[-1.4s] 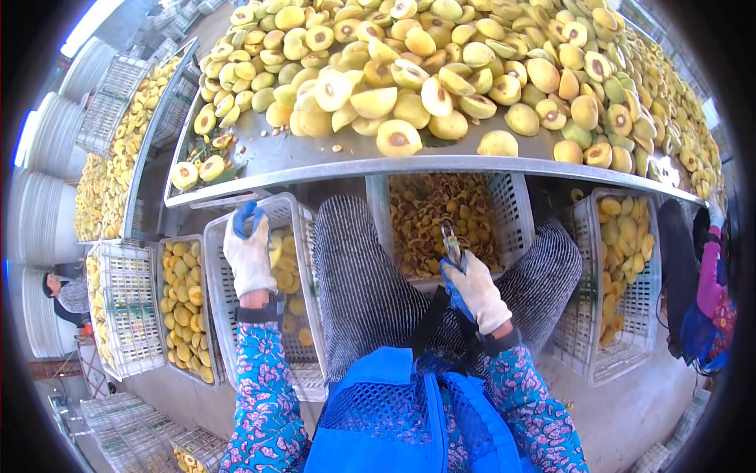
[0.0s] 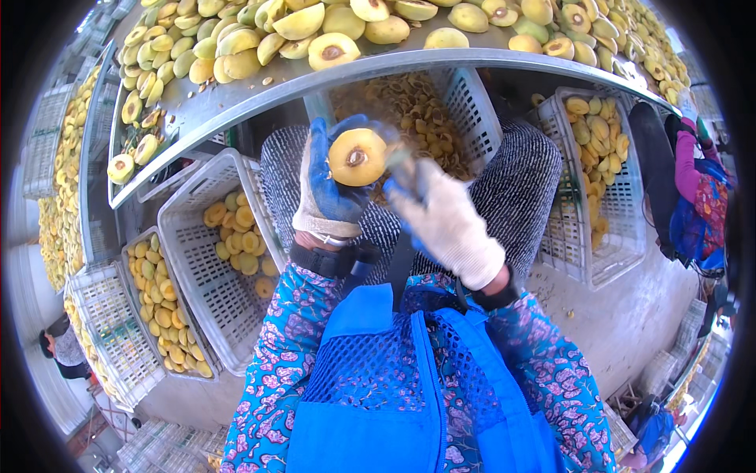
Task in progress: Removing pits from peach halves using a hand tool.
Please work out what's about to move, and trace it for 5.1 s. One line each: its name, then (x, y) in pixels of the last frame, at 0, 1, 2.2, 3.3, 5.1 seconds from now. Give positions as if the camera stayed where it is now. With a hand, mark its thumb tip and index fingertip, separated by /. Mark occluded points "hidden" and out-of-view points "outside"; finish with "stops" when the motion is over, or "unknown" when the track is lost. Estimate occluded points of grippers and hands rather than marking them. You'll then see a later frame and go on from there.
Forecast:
metal pitting tool: (399, 166) (390, 186) (432, 100) (392, 175) (391, 219)
yellow peach half: (357, 157) (397, 153) hidden hidden hidden
yellow peach half: (300, 21) (300, 21) (341, 55) (375, 157) (375, 198)
left hand: (317, 123)/(361, 118) (378, 115)/(386, 120) (342, 86)/(331, 41) (348, 128)/(369, 116) (374, 167)/(379, 163)
right hand: (392, 185)/(407, 175) (405, 193)/(391, 214) (427, 111)/(409, 124) (393, 202)/(412, 187) (383, 238)/(392, 233)

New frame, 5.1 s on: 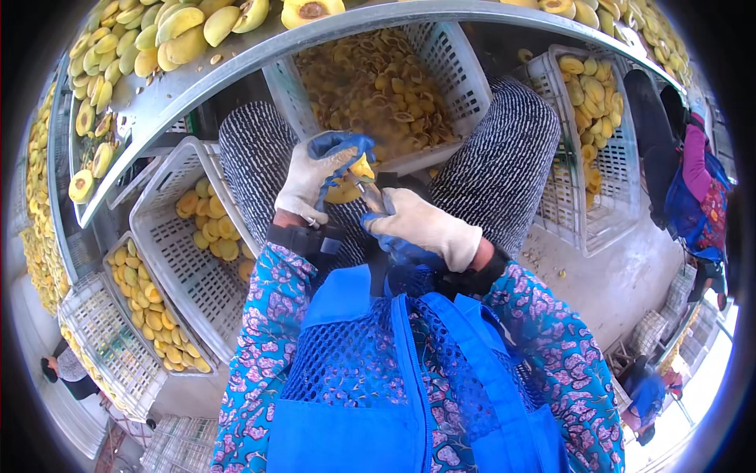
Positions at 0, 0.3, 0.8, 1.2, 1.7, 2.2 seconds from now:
metal pitting tool: (371, 195) (362, 187) (374, 182) (377, 197) (418, 122) (385, 132)
yellow peach half: (351, 177) (346, 167) (358, 161) (367, 179) (251, 140) (77, 186)
left hand: (347, 141)/(353, 135) (347, 136)/(349, 131) (350, 128)/(353, 124) (373, 146)/(369, 145) (221, 126)/(234, 104) (64, 185)/(61, 184)
right hand: (363, 218)/(373, 209) (364, 206)/(367, 198) (368, 207)/(376, 203) (374, 224)/(375, 228) (399, 160)/(413, 154) (374, 162)/(392, 151)

